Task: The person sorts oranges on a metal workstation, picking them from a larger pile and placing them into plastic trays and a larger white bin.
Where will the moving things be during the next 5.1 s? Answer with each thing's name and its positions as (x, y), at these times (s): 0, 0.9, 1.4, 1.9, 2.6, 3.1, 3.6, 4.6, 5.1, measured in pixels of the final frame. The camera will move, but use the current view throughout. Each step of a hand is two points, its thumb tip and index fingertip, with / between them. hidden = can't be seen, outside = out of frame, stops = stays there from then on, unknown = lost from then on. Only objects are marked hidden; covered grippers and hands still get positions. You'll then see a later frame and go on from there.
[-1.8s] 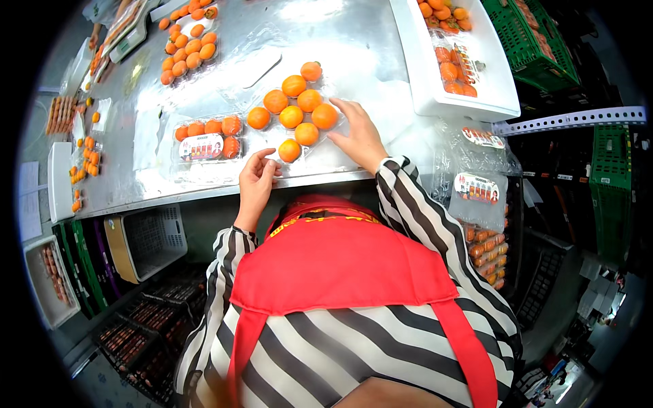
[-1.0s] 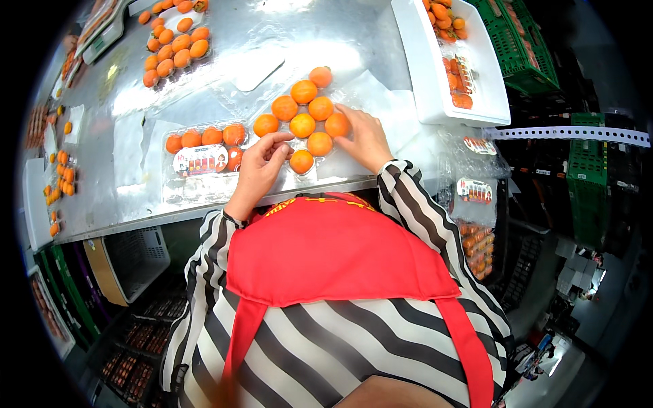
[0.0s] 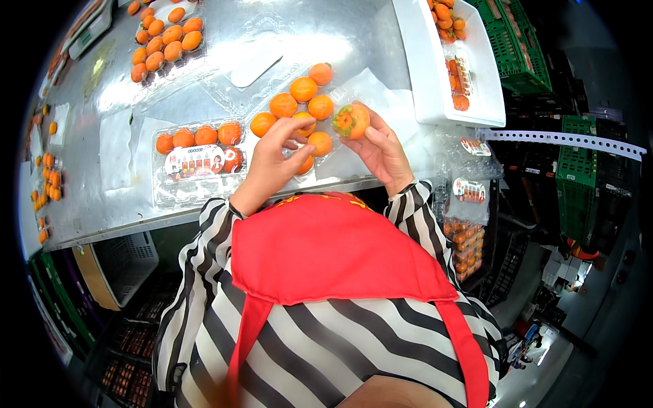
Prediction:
orange persimmon: (351, 121) (314, 117) (324, 112) (322, 116) (323, 126) (327, 126) (350, 142) (443, 64) (471, 66)
left hand: (312, 148)/(312, 121) (295, 114)/(309, 103) (289, 110)/(309, 118) (307, 127)/(309, 101) (322, 131)/(327, 108) (324, 132)/(331, 111) (339, 145)/(335, 105) (312, 121)/(311, 109) (309, 124)/(309, 113)
right hand: (369, 123)/(354, 103) (350, 117)/(343, 120) (329, 125)/(329, 92) (342, 113)/(318, 95) (344, 117)/(312, 104) (348, 120)/(320, 107) (362, 155)/(333, 127) (445, 58)/(440, 58) (463, 70)/(473, 60)

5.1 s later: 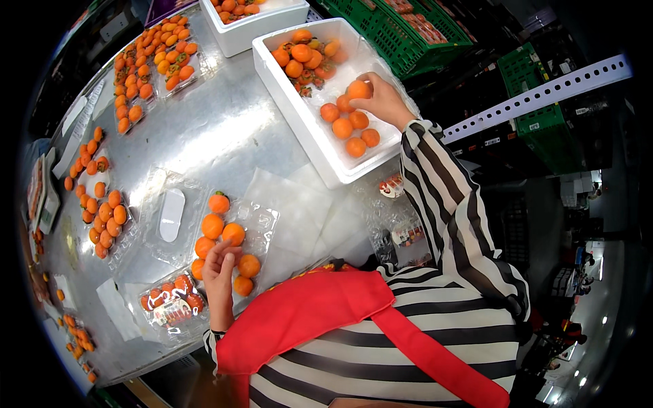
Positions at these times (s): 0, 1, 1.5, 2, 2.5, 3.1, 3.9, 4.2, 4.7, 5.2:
orange persimmon: (358, 92) (375, 109) (373, 110) (374, 110) (378, 107) hidden hidden hidden hidden hidden
clear clamshell box with labeled lid: (358, 120) (361, 121) (362, 121) (363, 120) (368, 110) (349, 123) (343, 134) stops
left hand: (231, 254)/(229, 241) (217, 251)/(216, 239) (218, 251)/(218, 239) (219, 251)/(218, 238) (200, 259)/(196, 247) (255, 276)/(246, 260) (256, 273)/(248, 251) (256, 273)/(241, 253) (259, 276)/(243, 256) (254, 271)/(221, 252)
right hand: (351, 104)/(359, 81) (377, 119)/(373, 101) (372, 121)/(373, 104) (375, 116)/(373, 101) (379, 112)/(374, 96) (348, 132)/(341, 118) (295, 194)/(284, 180) (271, 239)/(258, 228) (267, 266)/(249, 249) (253, 276)/(235, 240)

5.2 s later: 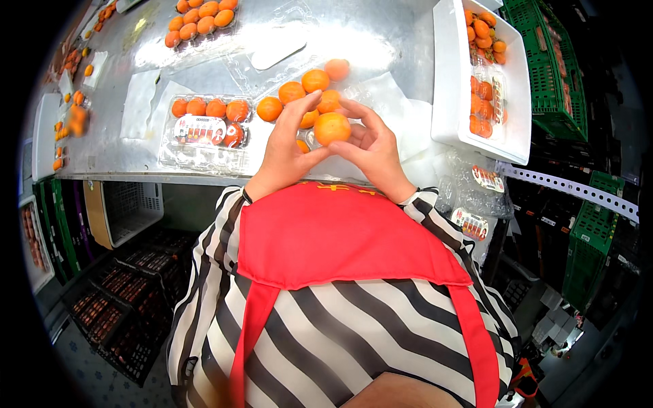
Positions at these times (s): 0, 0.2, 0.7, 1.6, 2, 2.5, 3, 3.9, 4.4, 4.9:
orange persimmon: (332, 130) (333, 129) (339, 130) (349, 123) (346, 124) (346, 120) (508, 115) (506, 130) (498, 137) (498, 134)
clear clamshell box with labeled lid: (488, 104) (488, 104) (488, 104) (488, 104) (488, 104) (488, 104) (488, 104) (492, 112) (496, 115) (491, 109)
left hand: (333, 143)/(326, 98) (335, 149)/(330, 108) (343, 148)/(339, 107) (313, 146)/(313, 118) (341, 141)/(343, 105) (342, 138)/(342, 101) (288, 144)/(290, 131) (285, 143)/(289, 132) (285, 143)/(288, 132) (296, 136)/(295, 116)
right hand: (335, 143)/(342, 101) (336, 143)/(343, 101) (360, 114)/(342, 109) (371, 110)/(341, 111) (366, 112)/(338, 110) (357, 122)/(339, 105) (517, 123)/(506, 106) (501, 135)/(511, 127) (491, 138)/(500, 141) (499, 112)/(503, 111)

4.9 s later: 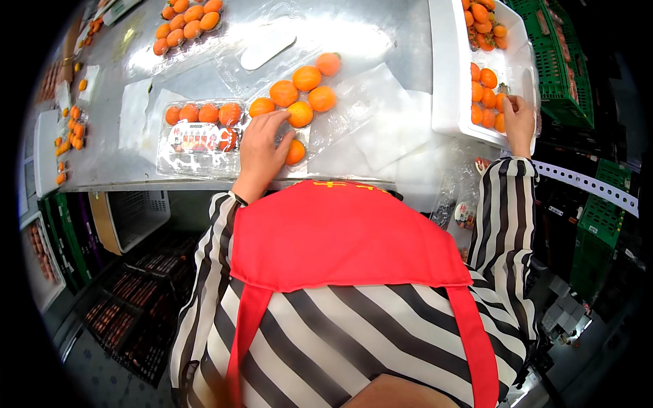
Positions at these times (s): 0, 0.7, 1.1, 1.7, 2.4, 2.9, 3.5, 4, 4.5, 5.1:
orange persimmon: (502, 122) (489, 117) (487, 116) (488, 116) (488, 118) (491, 118) hidden hidden hidden hidden
orange persimmon: (294, 152) (295, 152) (285, 137) (288, 119) (304, 113) (297, 106) (295, 109) (310, 107) (301, 109) (174, 190)
left hand: (291, 135)/(288, 116) (297, 166)/(295, 141) (287, 148)/(282, 114) (257, 115)/(296, 105) (283, 111)/(296, 92) (306, 123)/(284, 77) (306, 128)/(281, 75) (314, 124)/(295, 81) (302, 125)/(293, 91) (184, 190)/(167, 183)
right hand: (502, 100)/(507, 99) (491, 96)/(491, 94) (490, 95)/(490, 94) (490, 96)/(491, 95) (490, 96)/(491, 97) (494, 93)/(491, 91) (341, 93)/(333, 80) (329, 112)/(317, 85) (313, 131)/(318, 78) (247, 181)/(211, 163)

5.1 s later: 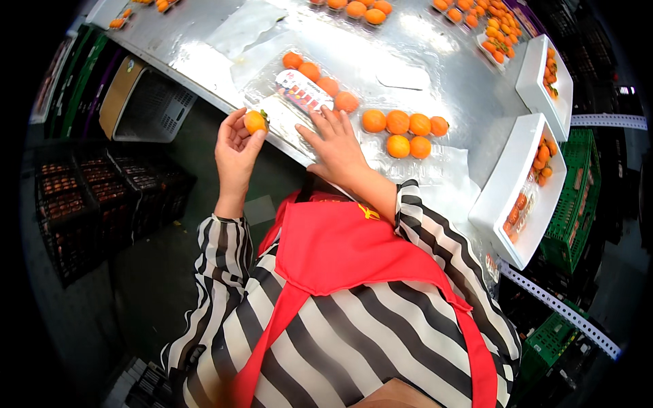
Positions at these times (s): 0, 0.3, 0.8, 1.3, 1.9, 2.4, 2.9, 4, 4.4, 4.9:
orange persimmon: (256, 122) (250, 130) (306, 103) (307, 141) (313, 136) (338, 140) stops
orange persimmon: (419, 147) (419, 147) (419, 147) (419, 147) (419, 147) (416, 146) (415, 146) (425, 137) (396, 135) (388, 135)
clear clamshell box with labeled lid: (305, 93) (305, 85) (317, 70) (313, 83) (315, 82) (324, 89) (319, 77) (321, 96) stops
left hand: (262, 130)/(246, 110) (261, 139)/(247, 120) (310, 117)/(312, 93) (308, 153)/(313, 129) (308, 140)/(306, 119) (330, 89)/(338, 65) (341, 96)/(344, 87) (346, 139)/(346, 135) (360, 149)/(366, 124) (382, 155)/(393, 115)
right hand: (314, 165)/(301, 126) (314, 149)/(308, 112) (363, 87)/(370, 63) (353, 98)/(361, 73) (331, 151)/(338, 124) (417, 160)/(423, 139) (418, 154)/(417, 138) (447, 144)/(421, 126) (415, 147)/(411, 118) (392, 156)/(406, 125)

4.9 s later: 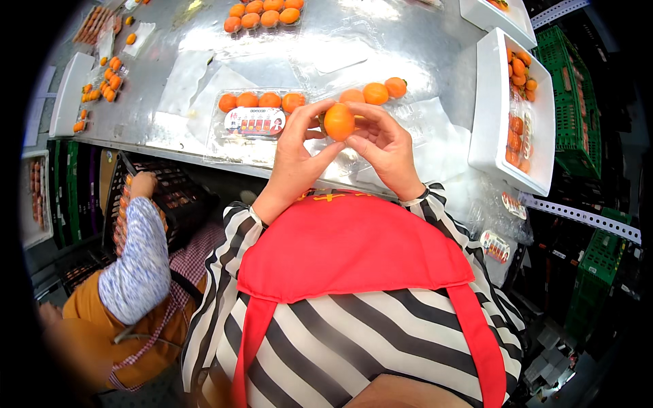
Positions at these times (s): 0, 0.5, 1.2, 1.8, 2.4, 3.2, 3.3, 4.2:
orange persimmon: (339, 121) (342, 107) (337, 104) (317, 91) (300, 77) (226, 33) (221, 32) (224, 40)
left hand: (342, 144)/(332, 101) (333, 133)/(327, 94) (333, 125)/(322, 85) (303, 96)/(311, 73) (307, 90)/(295, 57) (233, 35)/(215, 34) (230, 35)/(212, 34) (229, 44)/(214, 36)
right hand: (349, 140)/(351, 104) (361, 131)/(365, 96) (380, 121)/(382, 99) (369, 122)/(365, 110) (367, 122)/(362, 110) (375, 122)/(370, 112) (375, 122)/(370, 112) (406, 111)/(406, 99)

